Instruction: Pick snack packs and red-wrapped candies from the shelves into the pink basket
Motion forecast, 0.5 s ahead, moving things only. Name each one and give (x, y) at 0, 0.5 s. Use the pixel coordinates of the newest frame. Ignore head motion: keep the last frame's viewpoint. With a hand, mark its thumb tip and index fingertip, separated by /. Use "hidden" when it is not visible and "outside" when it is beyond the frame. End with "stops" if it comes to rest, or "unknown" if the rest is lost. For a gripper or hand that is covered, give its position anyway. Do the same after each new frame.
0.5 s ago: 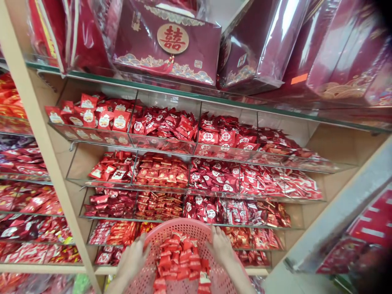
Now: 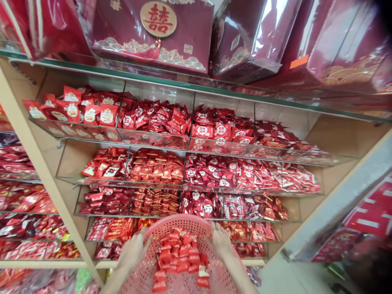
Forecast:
left hand: (148, 236)/(147, 230) (161, 219)/(152, 226)

